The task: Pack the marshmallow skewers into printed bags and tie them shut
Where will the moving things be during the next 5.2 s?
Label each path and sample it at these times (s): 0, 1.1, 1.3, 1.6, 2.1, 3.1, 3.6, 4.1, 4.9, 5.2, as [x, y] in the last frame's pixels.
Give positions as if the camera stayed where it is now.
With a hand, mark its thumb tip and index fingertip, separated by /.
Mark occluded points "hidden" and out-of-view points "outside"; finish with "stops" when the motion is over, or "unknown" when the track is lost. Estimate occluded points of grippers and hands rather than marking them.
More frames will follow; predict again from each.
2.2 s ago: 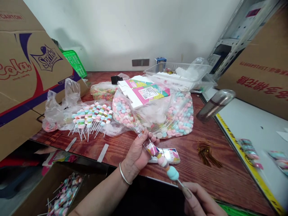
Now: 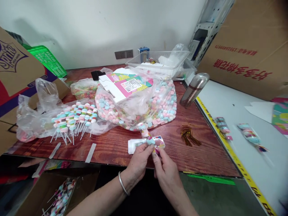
printed clear candy bag: [148, 139] [156, 129] [162, 130] [162, 131] [154, 126] [156, 139] hidden hidden hidden hidden
pastel marshmallow skewer: [149, 140] [155, 130] [161, 131] [161, 131] [154, 127] [156, 140] hidden hidden hidden hidden
gold twist tie: hidden hidden [184, 122] [154, 133] [151, 136] [155, 148] hidden hidden hidden hidden
printed clear candy bag: hidden hidden hidden hidden hidden hidden hidden [143, 145] [157, 136] [148, 140]
left hand: [156, 145]/[160, 142] [150, 134]/[151, 139] [148, 134]/[154, 137] [151, 136]/[154, 135] [154, 132]/[153, 137] [142, 135]/[158, 142] unknown
right hand: [155, 153]/[151, 152] [197, 122]/[196, 125] [183, 129]/[182, 131] [153, 137]/[153, 143] [155, 137]/[156, 133] [156, 149]/[154, 150] [149, 146]/[148, 144] [157, 139]/[157, 141] [164, 138]/[164, 130] [157, 140]/[157, 137]

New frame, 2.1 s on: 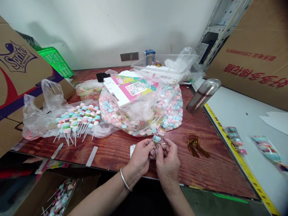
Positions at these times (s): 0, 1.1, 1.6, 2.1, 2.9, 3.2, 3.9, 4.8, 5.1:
printed clear candy bag: [159, 133] [161, 149] hidden hidden hidden hidden hidden hidden hidden
pastel marshmallow skewer: [159, 134] [161, 150] hidden hidden hidden hidden hidden hidden hidden
gold twist tie: [155, 145] [160, 160] hidden hidden hidden hidden hidden hidden hidden
printed clear candy bag: hidden hidden hidden [146, 152] [163, 146] [152, 149] [138, 146] [102, 141] [78, 144]
left hand: [158, 141]/[157, 145] [147, 145]/[164, 153] unknown
right hand: [159, 145]/[161, 141] [161, 161]/[159, 162] [153, 154]/[152, 153] [161, 147]/[161, 149] [170, 148]/[171, 140] [162, 150]/[162, 146] [163, 154]/[159, 146] [113, 134]/[113, 134] [93, 130]/[94, 135]

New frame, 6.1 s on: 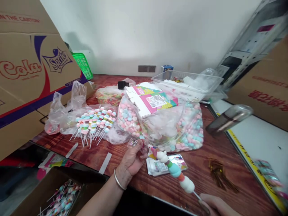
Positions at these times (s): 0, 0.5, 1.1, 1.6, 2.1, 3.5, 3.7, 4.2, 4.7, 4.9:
printed clear candy bag: [142, 147] [159, 154] [165, 159] [165, 157] [164, 155] [162, 151] [162, 151] [165, 155] stops
pastel marshmallow skewer: hidden hidden [177, 183] [176, 182] [173, 177] [175, 174] [174, 174] [175, 175] [174, 174] [176, 172]
left hand: [142, 141]/[142, 142] [162, 145]/[161, 146] [173, 151]/[170, 155] [174, 152]/[171, 155] [172, 149]/[169, 154] [172, 151]/[176, 160] [170, 150]/[175, 161] [171, 152]/[177, 162] [170, 154]/[177, 163] [169, 153]/[179, 160]

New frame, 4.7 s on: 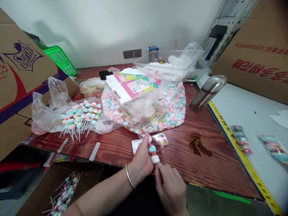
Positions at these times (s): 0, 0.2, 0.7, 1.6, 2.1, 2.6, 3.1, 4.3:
printed clear candy bag: [146, 137] [147, 137] [147, 136] [159, 140] [153, 137] [162, 139] [157, 139] [155, 137]
pastel marshmallow skewer: [153, 149] [154, 148] [154, 147] [159, 141] [153, 138] [162, 139] [157, 139] [155, 137]
left hand: [148, 133]/[154, 140] [148, 133]/[156, 137] [151, 130]/[151, 131] [162, 142]/[166, 143] [162, 141]/[165, 147] [167, 149]/[173, 148] [167, 152]/[171, 152] [160, 146]/[159, 148]
right hand: [157, 168]/[154, 168] [161, 160]/[156, 167] [162, 164]/[159, 166] unknown

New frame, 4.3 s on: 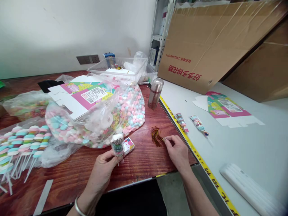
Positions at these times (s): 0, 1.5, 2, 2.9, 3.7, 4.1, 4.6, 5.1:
printed clear candy bag: [118, 147] [125, 143] [131, 142] [134, 135] [130, 134] [130, 134] [117, 165] [126, 156]
pastel marshmallow skewer: [118, 147] [125, 143] [131, 142] [134, 135] [130, 134] [130, 134] [117, 164] [126, 157]
gold twist tie: hidden [165, 140] [166, 137] [128, 146] [127, 147] [127, 148] [129, 150] [129, 162]
left hand: [123, 154]/[123, 156] [123, 153]/[125, 153] [123, 148]/[128, 150] [127, 145]/[128, 145] [127, 146]/[132, 146] [129, 148]/[133, 149] [127, 163]/[131, 163] [120, 149]/[134, 164]
right hand: [165, 138]/[164, 140] [173, 141]/[167, 139] [167, 144]/[165, 145] [129, 148]/[131, 147] [129, 150]/[128, 147] [130, 151]/[127, 151] [131, 154]/[130, 157] [132, 167]/[126, 168]

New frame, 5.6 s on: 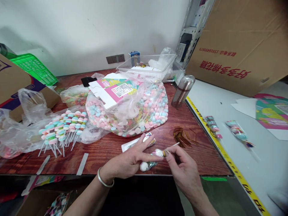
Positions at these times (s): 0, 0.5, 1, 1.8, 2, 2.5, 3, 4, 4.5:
printed clear candy bag: [151, 161] [154, 148] [154, 144] [170, 144] [166, 139] [162, 136] [160, 139] hidden hidden
pastel marshmallow skewer: [151, 160] [154, 149] [154, 144] [169, 145] [165, 139] [162, 136] [160, 139] hidden hidden
gold twist tie: [164, 154] [159, 159] [158, 160] [159, 154] [158, 153] [161, 153] [156, 154] hidden hidden
left hand: [151, 167]/[165, 161] [152, 141]/[163, 149] [160, 149]/[161, 147] [154, 152]/[158, 153] [153, 151]/[156, 153] [163, 155]/[157, 156] [159, 155]/[156, 149] unknown
right hand: [166, 152]/[165, 157] [163, 164]/[160, 166] [160, 163]/[156, 160] [164, 161]/[160, 158] [164, 156]/[163, 157] [163, 153]/[161, 156] [159, 150]/[161, 157] [149, 138]/[152, 138] [149, 137]/[149, 137]

